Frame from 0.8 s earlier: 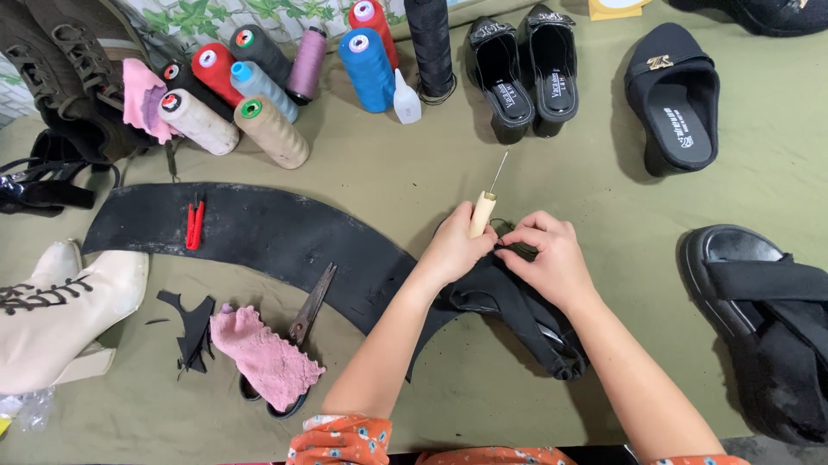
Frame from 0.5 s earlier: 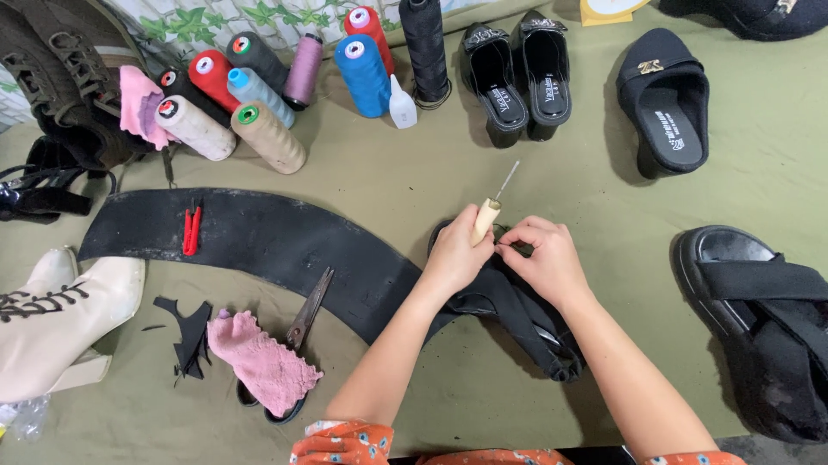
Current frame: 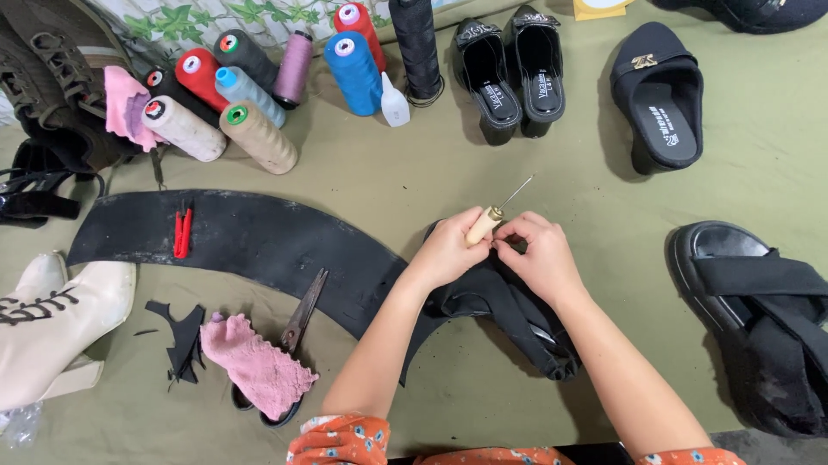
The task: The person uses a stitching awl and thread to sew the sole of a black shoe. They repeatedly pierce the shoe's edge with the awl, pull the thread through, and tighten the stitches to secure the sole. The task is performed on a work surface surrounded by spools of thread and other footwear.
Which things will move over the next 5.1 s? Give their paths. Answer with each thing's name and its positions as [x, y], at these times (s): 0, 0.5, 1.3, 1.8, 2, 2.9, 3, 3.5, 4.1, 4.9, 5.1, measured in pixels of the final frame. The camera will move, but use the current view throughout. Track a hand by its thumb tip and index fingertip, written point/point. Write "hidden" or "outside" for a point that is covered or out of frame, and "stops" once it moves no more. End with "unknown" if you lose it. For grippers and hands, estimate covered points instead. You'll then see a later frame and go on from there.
wooden-handled stitching awl: [489, 220] [486, 217] [481, 208] [480, 206] [480, 210] [459, 206] [447, 204] [452, 262] [447, 253] stops
black sewing thread: [498, 239] [497, 240] [495, 246] [494, 244] [496, 248] [541, 241] [543, 248] [517, 245] [507, 241] [511, 232] [510, 227]
left hand: [484, 249]/[481, 242] [486, 246]/[479, 240] [487, 248]/[482, 239] [487, 245]/[480, 238] [486, 243]/[480, 238] [476, 231]/[470, 232] [468, 228]/[465, 227] [474, 283]/[477, 278] [470, 272]/[470, 260] [465, 270]/[467, 254] [466, 269]/[468, 254]
right hand: [498, 245]/[497, 243] [499, 247]/[500, 245] [493, 254]/[502, 247] [495, 250]/[500, 252] [497, 255]/[504, 257] [617, 225]/[638, 229] [623, 245]/[646, 242] [530, 398]/[531, 400] [517, 246]/[523, 242] [525, 214]/[529, 227] [519, 197]/[517, 215]

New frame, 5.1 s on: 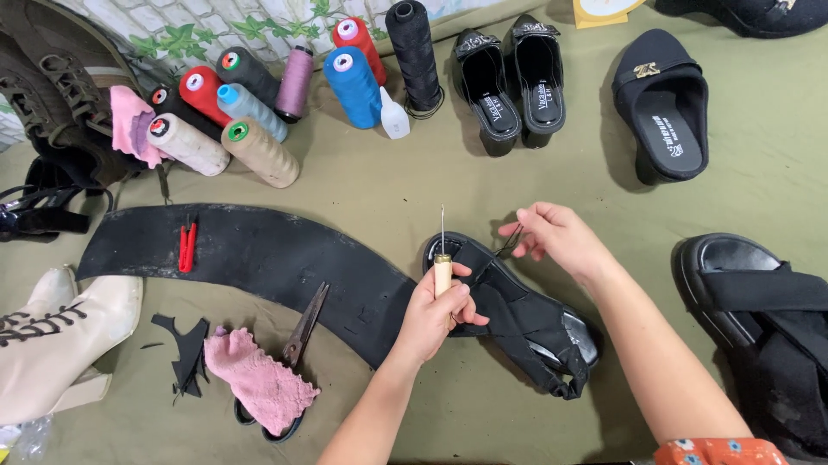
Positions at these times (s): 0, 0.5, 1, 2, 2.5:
black sewing thread: [510, 243] [514, 237] [500, 243] stops
right hand: [519, 213]/[518, 230] [518, 241]/[524, 238] [506, 228]/[501, 230] [513, 253]/[513, 260] [541, 232]/[542, 240]

